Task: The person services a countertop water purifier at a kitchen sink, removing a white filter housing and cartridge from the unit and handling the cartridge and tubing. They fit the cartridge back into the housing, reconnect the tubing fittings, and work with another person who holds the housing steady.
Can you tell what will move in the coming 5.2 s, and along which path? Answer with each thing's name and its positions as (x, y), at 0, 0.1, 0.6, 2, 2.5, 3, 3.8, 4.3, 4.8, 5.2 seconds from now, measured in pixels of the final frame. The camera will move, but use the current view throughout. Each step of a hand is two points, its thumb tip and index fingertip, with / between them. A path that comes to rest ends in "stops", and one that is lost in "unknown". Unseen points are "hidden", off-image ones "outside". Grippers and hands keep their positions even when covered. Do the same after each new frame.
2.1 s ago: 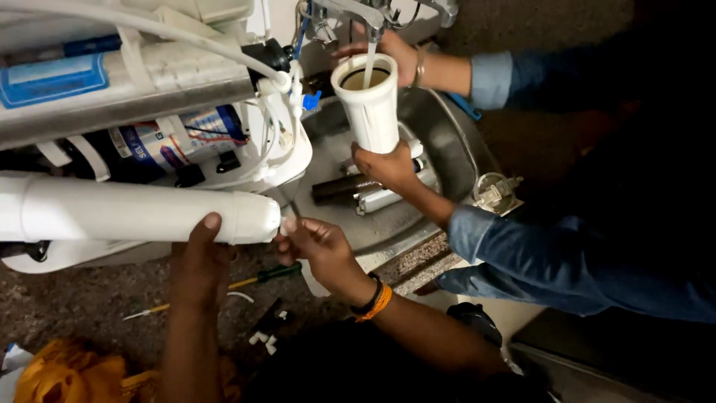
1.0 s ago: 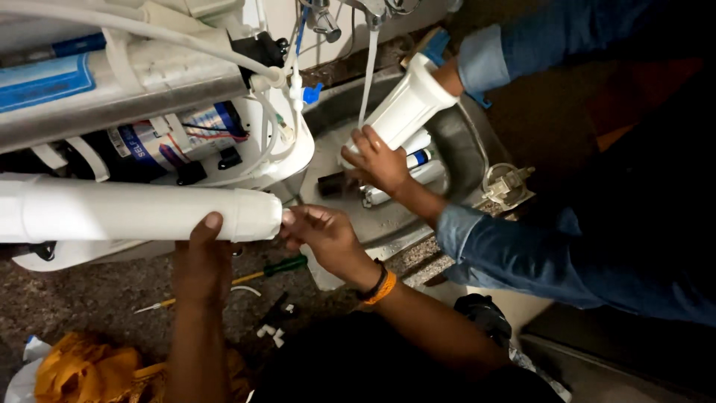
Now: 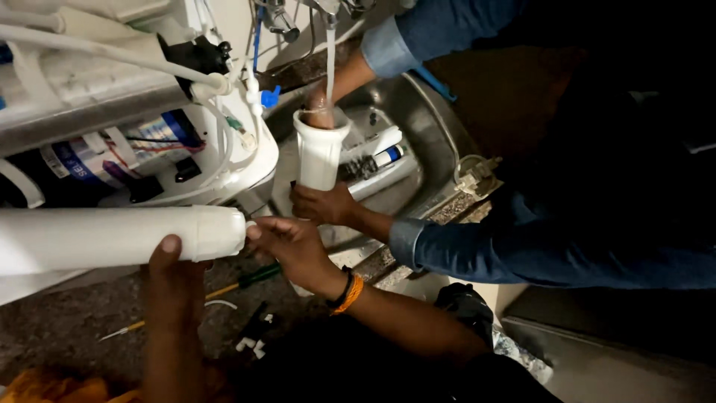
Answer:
long white inline filter cartridge: (89, 240) (90, 237) (106, 233) (114, 234) (86, 247) (85, 244) (104, 251) (100, 259) (85, 261) (84, 246)
left hand: (171, 242)/(178, 214) (174, 241)/(174, 213) (178, 238)/(179, 212) (178, 240)/(187, 208) (180, 242)/(174, 219) (177, 240)/(170, 220) (180, 246)/(192, 225) (178, 243)/(194, 217) (171, 229)/(184, 207) (125, 255)/(156, 232)
right hand: (255, 232)/(244, 227) (256, 230)/(246, 227) (263, 229)/(250, 226) (261, 232)/(255, 225) (264, 236)/(262, 217) (286, 232)/(278, 215) (289, 191)/(278, 168) (280, 171)/(261, 157) (227, 262)/(217, 191) (213, 257)/(193, 201)

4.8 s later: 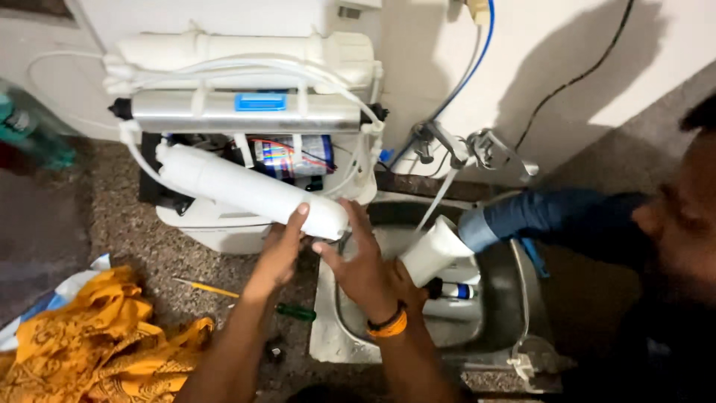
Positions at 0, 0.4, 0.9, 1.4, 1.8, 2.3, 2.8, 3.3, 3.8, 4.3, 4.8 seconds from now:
left hand: (301, 208)/(309, 205) (270, 203)/(286, 207) (206, 240)/(206, 229) (239, 322)/(243, 317) (217, 356)/(221, 358) (199, 347)/(209, 346) (198, 346)/(189, 337) (200, 341)/(197, 341) (204, 341)/(202, 348) (201, 340)/(211, 345) (243, 266)/(203, 226)
right hand: (318, 246)/(347, 201) (314, 237)/(333, 197) (311, 238)/(325, 197) (306, 233)/(322, 193) (304, 232)/(320, 193) (305, 226)/(315, 188) (306, 225)/(314, 189) (305, 228)/(318, 190) (308, 229)/(323, 190) (303, 232)/(319, 194) (302, 237)/(319, 193)

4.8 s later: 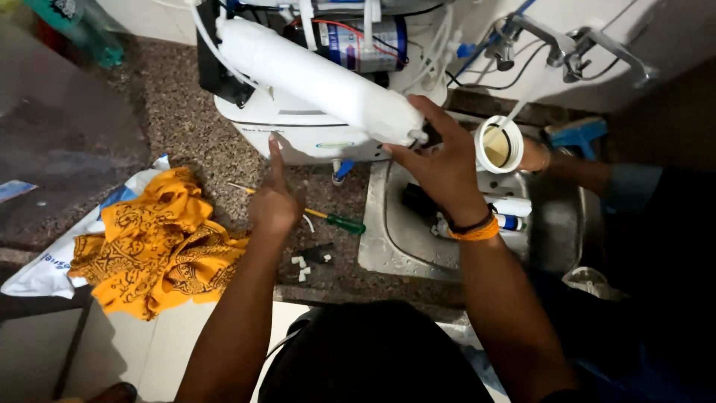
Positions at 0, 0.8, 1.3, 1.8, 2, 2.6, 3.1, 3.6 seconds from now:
long white inline filter cartridge: (320, 83) (325, 85) (321, 82) (323, 83) (321, 83) (325, 88) (337, 85) (337, 87)
left hand: (308, 183)/(269, 136) (305, 182)/(273, 134) (293, 179)/(264, 135) (299, 174)/(270, 136) (308, 171)/(277, 134) (320, 224)/(284, 180) (306, 189)/(274, 139) (317, 182)/(280, 138)
right hand: (386, 152)/(413, 98) (388, 154)/(412, 100) (388, 153)/(411, 100) (388, 152)/(412, 100) (388, 152)/(411, 100) (394, 158)/(416, 104) (397, 157)/(423, 107) (399, 161)/(423, 110)

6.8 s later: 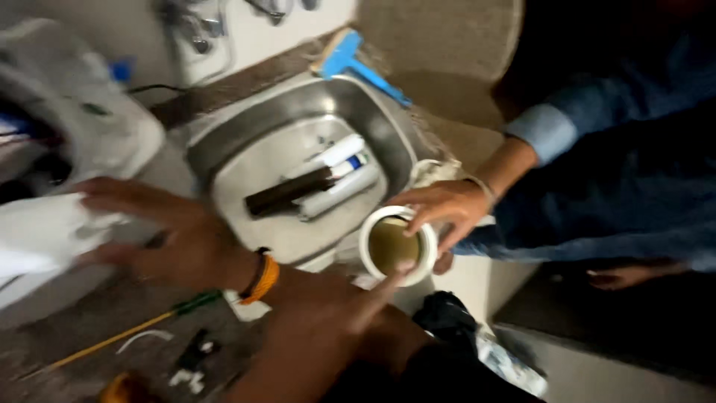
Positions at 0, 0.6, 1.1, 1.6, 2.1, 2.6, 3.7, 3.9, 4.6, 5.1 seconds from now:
long white inline filter cartridge: (11, 244) outside outside outside outside outside outside outside outside outside
white open-top filter housing: (392, 246) (411, 276) outside outside outside outside outside stops
left hand: (361, 343)/(388, 294) (403, 345)/(401, 315) unknown
right hand: (103, 264)/(99, 216) (111, 282)/(103, 229) (126, 267)/(120, 214) (120, 274)/(101, 229) (120, 277)/(104, 228) (121, 275)/(101, 227) (173, 325)/(150, 314) outside (205, 307)/(182, 286) (143, 254)/(133, 243)

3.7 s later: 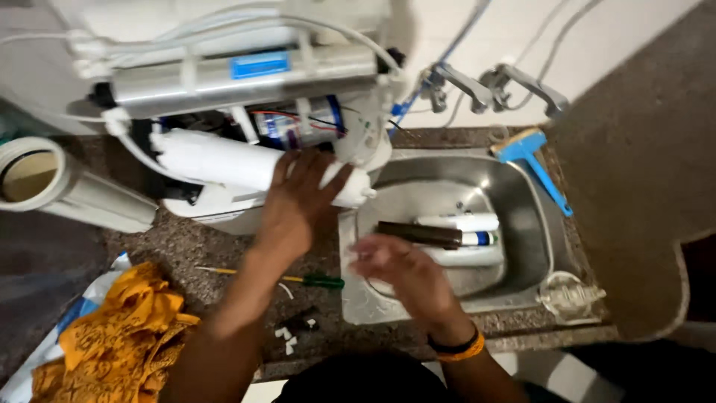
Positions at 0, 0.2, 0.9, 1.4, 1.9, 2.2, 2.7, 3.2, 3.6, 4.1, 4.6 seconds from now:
long white inline filter cartridge: (263, 168) (264, 168) (275, 176) (265, 178) (255, 178) (261, 180) (255, 181) (263, 168) (271, 184) (266, 176) (263, 171)
left hand: (337, 209)/(346, 168) (332, 213)/(347, 171) (335, 216)/(348, 172) (328, 218)/(343, 173) (327, 213)/(336, 174) (324, 210)/(332, 177) (325, 226)/(331, 185) (314, 337)/(308, 302) (334, 334)/(328, 309) (337, 329)/(324, 296) (292, 206)/(297, 200)
right hand: (384, 258)/(365, 244) (396, 359)/(382, 300) (419, 258)/(416, 236) (375, 206)/(377, 195) (370, 252)/(366, 203) (336, 232)/(343, 179) (335, 224)/(335, 178) (337, 216)/(345, 171) (348, 225)/(350, 180) (348, 221)/(348, 175) (349, 220)/(349, 171)

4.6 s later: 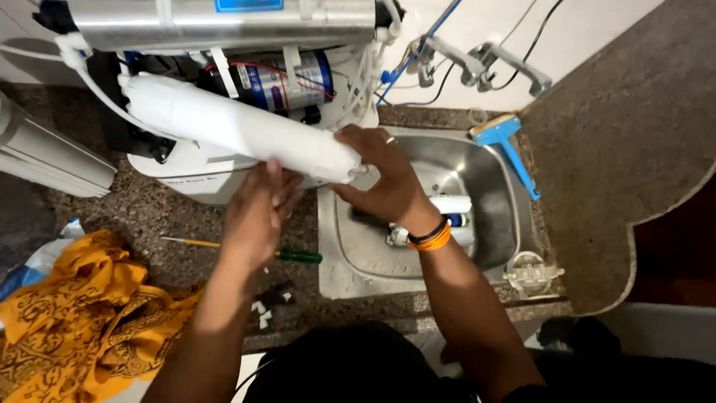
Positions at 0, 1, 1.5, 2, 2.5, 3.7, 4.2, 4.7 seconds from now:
long white inline filter cartridge: (241, 129) (227, 130) (253, 130) (251, 133) (243, 132) (241, 122) (236, 132) (245, 143)
left hand: (273, 172)/(279, 167) (264, 145)/(271, 139) (257, 134)/(286, 135) (255, 139)/(276, 130) (281, 139)/(287, 133) (302, 143)/(298, 141) (297, 157)/(293, 144) (297, 161)/(291, 152)
right hand: (336, 190)/(339, 135) (372, 127)/(367, 124) (379, 146)/(377, 133) (376, 148)/(373, 141) (382, 169)/(368, 170) (352, 193)/(354, 183) (387, 192)/(391, 177) (375, 204)/(378, 189)

